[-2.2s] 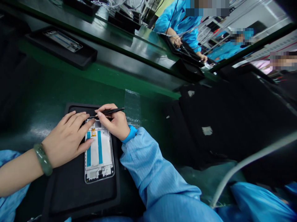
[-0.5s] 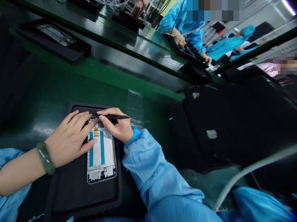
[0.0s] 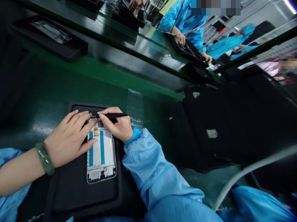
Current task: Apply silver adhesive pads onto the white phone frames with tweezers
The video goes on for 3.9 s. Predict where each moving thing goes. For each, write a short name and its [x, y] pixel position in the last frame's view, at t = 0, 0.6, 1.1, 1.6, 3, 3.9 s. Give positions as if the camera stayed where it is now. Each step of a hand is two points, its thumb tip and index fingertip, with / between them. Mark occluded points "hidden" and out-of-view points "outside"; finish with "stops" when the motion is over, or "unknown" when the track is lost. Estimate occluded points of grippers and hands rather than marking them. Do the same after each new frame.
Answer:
black tweezers: [113, 115] [113, 117] [114, 112] [113, 110] [109, 110] [110, 108]
right hand: [101, 116]/[100, 114] [100, 117]/[99, 115] [102, 113]/[103, 108] [100, 111]/[101, 107] [98, 111]/[97, 109] [100, 110]/[99, 106]

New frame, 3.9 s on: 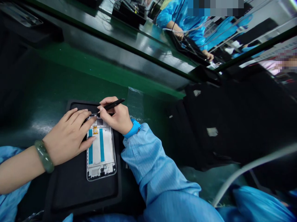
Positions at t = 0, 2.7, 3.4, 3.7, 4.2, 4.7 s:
black tweezers: [110, 106] [153, 137] [150, 136] [148, 136] [156, 140] [161, 145]
black tray with white phone frame: hidden [72, 158] [76, 144] stops
clear sheet of silver pads: [136, 116] [136, 116] [136, 116] [136, 116] [135, 135] [136, 136]
left hand: [95, 137]/[97, 118] outside/[112, 200] [126, 178]/[128, 160] [126, 168]/[126, 155] [127, 144]/[127, 139] [121, 140]/[125, 144]
right hand: [100, 108]/[99, 105] [142, 134]/[144, 134] [140, 132]/[141, 134] [139, 133]/[141, 134] [151, 135]/[149, 136] [151, 140]/[149, 141]

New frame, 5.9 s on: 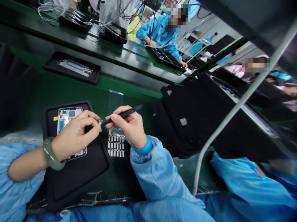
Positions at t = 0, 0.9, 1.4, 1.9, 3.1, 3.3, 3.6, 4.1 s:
black tweezers: [123, 115] [84, 106] [81, 112] [81, 113] [82, 113] [80, 116] [85, 108] [83, 114]
silver adhesive pad: [100, 123] [65, 119] [65, 125] [65, 126] [66, 126] [66, 126] hidden hidden
left hand: [102, 127]/[99, 134] [65, 152]/[67, 137] [64, 145]/[66, 134] [65, 146]/[66, 133] [65, 144]/[69, 132] [64, 144]/[69, 132] [67, 143]/[69, 131] [67, 144]/[69, 129]
right hand: [111, 115]/[114, 113] [70, 108]/[76, 109] [67, 114]/[74, 114] [67, 116]/[74, 116] [68, 120]/[72, 118] [68, 122]/[70, 120] [72, 110]/[76, 108] [70, 118]/[71, 113]

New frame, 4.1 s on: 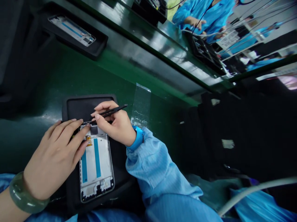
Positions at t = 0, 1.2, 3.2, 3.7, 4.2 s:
black tweezers: [109, 113] [105, 116] [158, 80] [165, 116] [165, 128]
black tray with white phone frame: [97, 155] [97, 155] [132, 62] [140, 60] [140, 60]
black tray with white phone frame: outside outside outside [57, 111] [87, 146]
right hand: [94, 116]/[95, 110] [90, 119]/[90, 116] [163, 72]/[161, 74] [166, 107]/[154, 113] [156, 126]/[150, 124]

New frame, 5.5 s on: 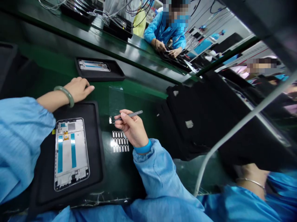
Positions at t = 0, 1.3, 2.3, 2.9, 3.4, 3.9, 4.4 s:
black tweezers: [129, 116] [83, 110] [84, 113] [87, 110] [85, 109] [82, 113] [78, 114]
silver adhesive pad: [111, 120] [65, 121] [68, 124] hidden hidden hidden hidden
left hand: [94, 87]/[89, 88] [65, 149]/[64, 133] [65, 149]/[64, 133] [66, 143]/[70, 128] [67, 144]/[70, 126] stops
right hand: [122, 113]/[121, 112] [67, 112]/[73, 111] [68, 115]/[72, 114] [70, 112]/[74, 109] [70, 112]/[72, 106] [68, 118]/[68, 111] [68, 119]/[61, 113]

